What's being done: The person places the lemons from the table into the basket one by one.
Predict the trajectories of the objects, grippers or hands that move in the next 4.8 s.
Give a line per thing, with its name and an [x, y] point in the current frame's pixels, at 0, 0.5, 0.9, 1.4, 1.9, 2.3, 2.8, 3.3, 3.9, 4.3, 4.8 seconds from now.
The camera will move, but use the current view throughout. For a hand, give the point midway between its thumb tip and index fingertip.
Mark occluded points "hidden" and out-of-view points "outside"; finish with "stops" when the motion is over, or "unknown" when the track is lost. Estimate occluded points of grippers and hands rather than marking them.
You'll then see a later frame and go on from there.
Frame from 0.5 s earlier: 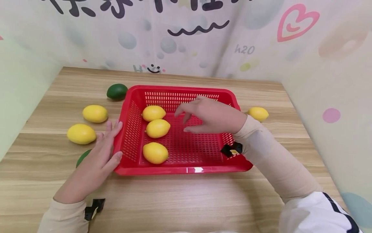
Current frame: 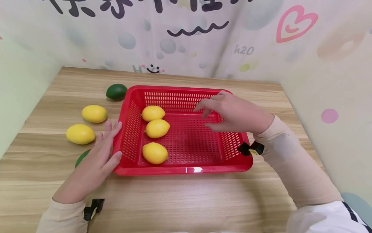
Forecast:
right hand: [201, 120] [216, 115] [224, 113] [235, 111] [245, 110] [249, 113] [251, 114] [254, 113] stops

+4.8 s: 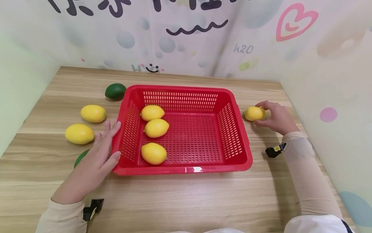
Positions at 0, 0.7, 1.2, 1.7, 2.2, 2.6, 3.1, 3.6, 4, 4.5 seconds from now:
yellow lemon: [255, 114] [257, 115] [266, 108] [267, 102] [266, 98] [262, 94] [257, 90] [249, 87] [242, 85] [230, 86]
right hand: [255, 115] [256, 116] [266, 110] [267, 103] [266, 100] [262, 95] [257, 92] [248, 89] [242, 87] [230, 87]

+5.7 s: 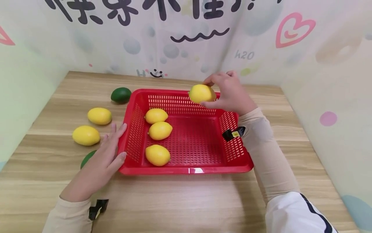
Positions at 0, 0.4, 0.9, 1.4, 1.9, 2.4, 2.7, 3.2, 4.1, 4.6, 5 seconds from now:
yellow lemon: [202, 95] [196, 100] [192, 104] [186, 108] [184, 110] [182, 112] [182, 113] [180, 116] [180, 118] stops
right hand: [201, 95] [195, 101] [190, 105] [185, 109] [183, 110] [181, 113] [181, 114] [180, 117] [179, 119] [179, 118] [195, 90]

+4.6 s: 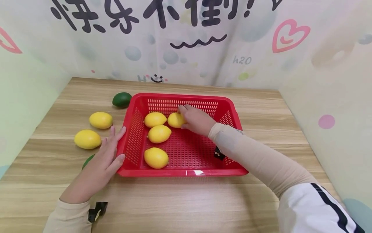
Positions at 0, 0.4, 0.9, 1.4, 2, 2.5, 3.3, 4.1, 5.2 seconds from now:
dark green lemon: [92, 164] [92, 164] [92, 164] [92, 164] [92, 164] [92, 164] [95, 165] [93, 153] [97, 125]
left hand: [125, 142] [125, 142] [125, 141] [125, 141] [125, 141] [126, 141] [100, 167] [97, 154] [99, 126]
right hand: [179, 121] [194, 94] [231, 97] [242, 114] [236, 129] [234, 132] stops

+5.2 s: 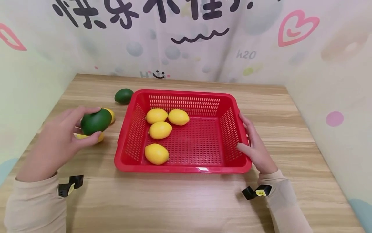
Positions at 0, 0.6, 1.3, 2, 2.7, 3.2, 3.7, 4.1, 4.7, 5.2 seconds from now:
dark green lemon: [96, 121] [107, 113] [121, 112] [141, 113] [152, 112] [163, 110] [169, 110] [178, 112] [184, 113] [190, 114]
left hand: [99, 123] [110, 117] [125, 115] [143, 118] [154, 116] [164, 114] [172, 114] [179, 116] [187, 118] [194, 121]

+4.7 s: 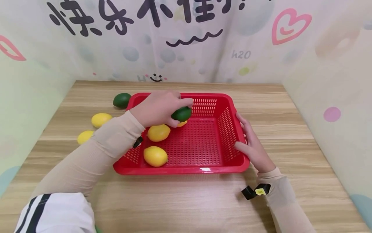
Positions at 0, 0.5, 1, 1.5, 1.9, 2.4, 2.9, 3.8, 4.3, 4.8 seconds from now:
dark green lemon: [181, 114] [187, 115] [189, 115] [192, 118] [194, 120] [194, 120] [194, 121] [190, 123] stops
left hand: [183, 119] [191, 122] [191, 120] [195, 123] [198, 124] [198, 123] [199, 124] [195, 121] [185, 118] [175, 114]

